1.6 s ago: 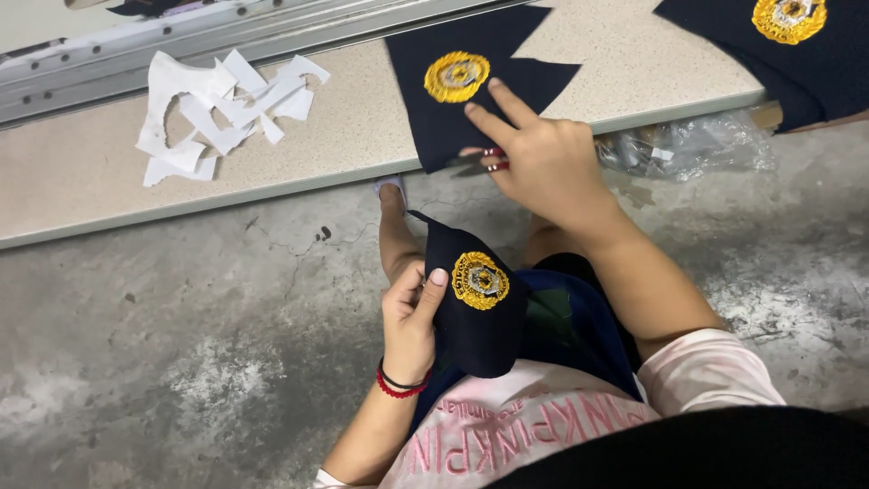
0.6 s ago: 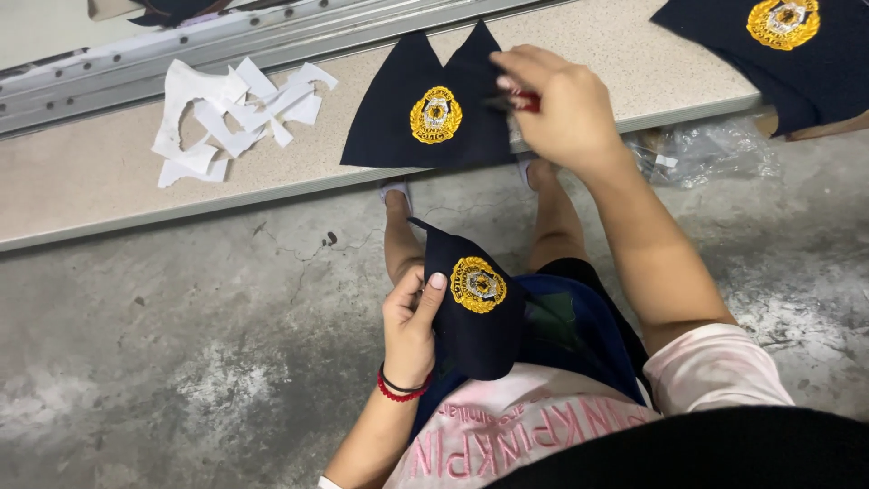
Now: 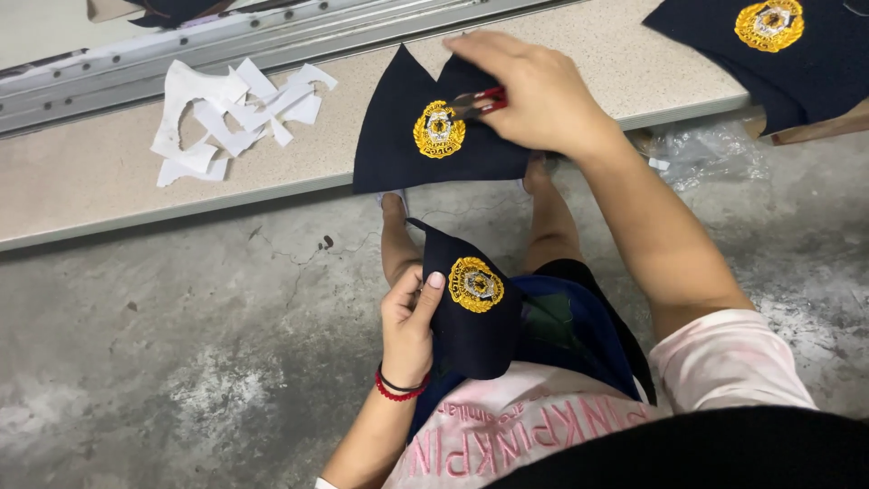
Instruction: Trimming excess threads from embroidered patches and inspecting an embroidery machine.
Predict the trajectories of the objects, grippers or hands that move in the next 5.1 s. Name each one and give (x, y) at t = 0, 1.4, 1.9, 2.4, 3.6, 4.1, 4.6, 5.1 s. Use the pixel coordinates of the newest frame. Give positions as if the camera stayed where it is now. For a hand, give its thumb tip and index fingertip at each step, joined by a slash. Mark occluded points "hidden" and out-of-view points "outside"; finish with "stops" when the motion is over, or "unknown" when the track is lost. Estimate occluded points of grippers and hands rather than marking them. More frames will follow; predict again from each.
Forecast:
navy fabric panel with gold badge: (434, 128) outside hidden hidden hidden hidden hidden hidden
navy fabric panel with gold badge: (472, 302) (445, 303) (466, 296) (383, 106) outside outside outside hidden
red thread snips: (479, 102) (446, 37) hidden hidden outside (638, 33) (620, 67) outside
left hand: (437, 276)/(448, 288) (405, 281)/(416, 293) (420, 268)/(430, 274) (333, 94)/(340, 111) (388, 115)/(392, 109) (409, 151)/(406, 129) unknown
right hand: (482, 104)/(449, 40) (447, 34)/outside unknown

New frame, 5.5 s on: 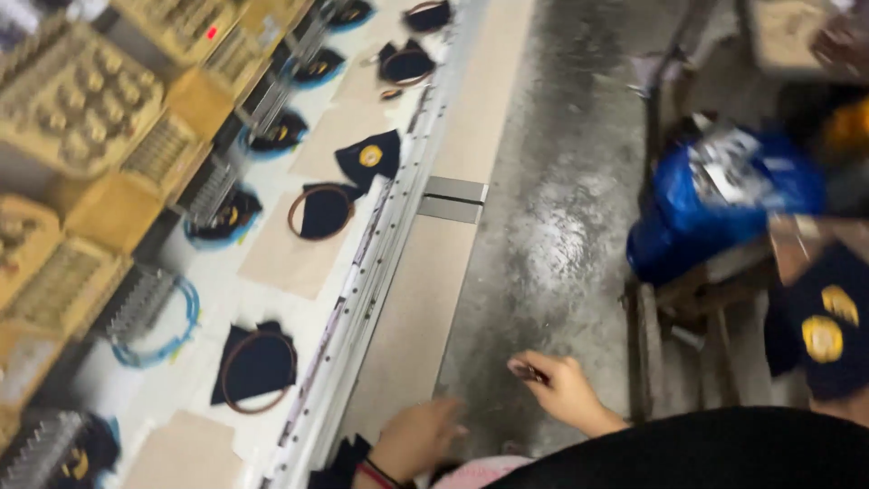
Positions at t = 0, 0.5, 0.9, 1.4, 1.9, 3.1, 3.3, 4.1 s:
red thread snips: (530, 372) (488, 206) (465, 141) (391, 117) (370, 116) (327, 128) stops
left hand: (460, 430)/(460, 407) (427, 264)/(421, 256) (419, 165)/(410, 160) (252, 57)/(241, 48) (236, 47)/(241, 50) (293, 98)/(297, 100) (264, 88)/(272, 94) (253, 98)/(257, 99)
right hand: (521, 373)/(511, 365) (479, 213)/(476, 201) (456, 129)/(453, 132) (381, 98)/(368, 99) (353, 99)/(344, 103) (297, 91)/(281, 91) (268, 83)/(266, 81) (243, 75)/(247, 77)

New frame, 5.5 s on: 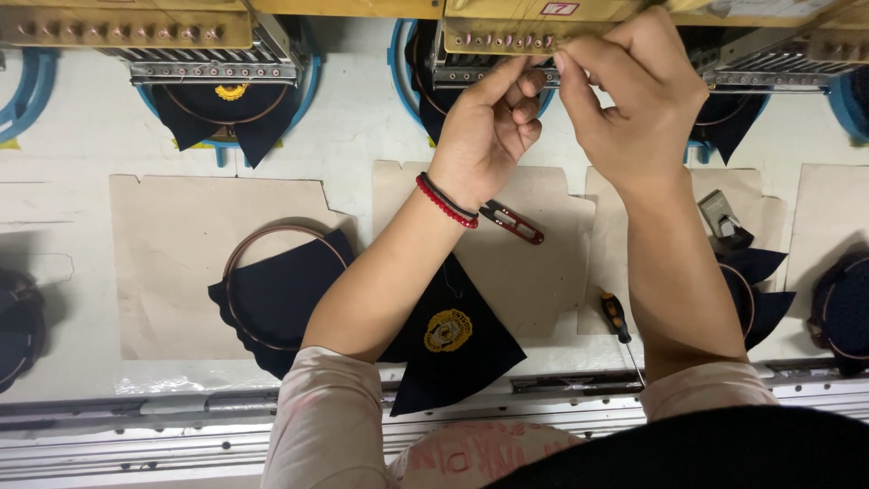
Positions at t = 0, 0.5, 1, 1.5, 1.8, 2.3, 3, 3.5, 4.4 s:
left hand: (522, 52)/(531, 59) (522, 53)/(528, 62) (523, 56)/(531, 62) (522, 54)/(533, 58) (522, 55)/(539, 56) (523, 54)/(525, 67) (523, 54)/(535, 62) (515, 73)/(521, 85) (504, 86)/(506, 94)
right hand: (571, 44)/(565, 53) (578, 42)/(572, 45) (569, 40)/(563, 42) (573, 50)/(565, 54) (569, 50)/(564, 58) (567, 57)/(563, 62) (568, 54)/(561, 60) (556, 87)/(531, 77) (543, 74)/(538, 76)

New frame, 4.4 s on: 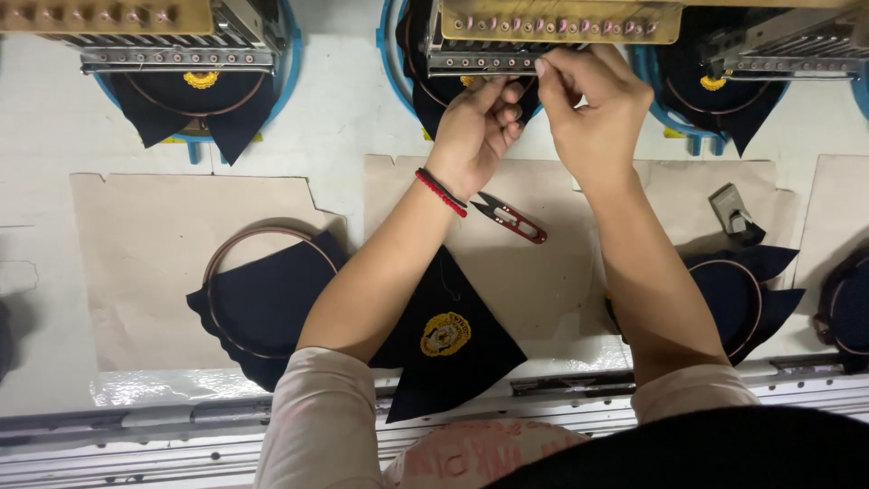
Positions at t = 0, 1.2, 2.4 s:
left hand: (503, 72)/(504, 81) (451, 111)/(471, 95) (486, 85)/(487, 90)
right hand: (547, 61)/(542, 63) (518, 110)/(519, 118) (508, 85)/(507, 90)

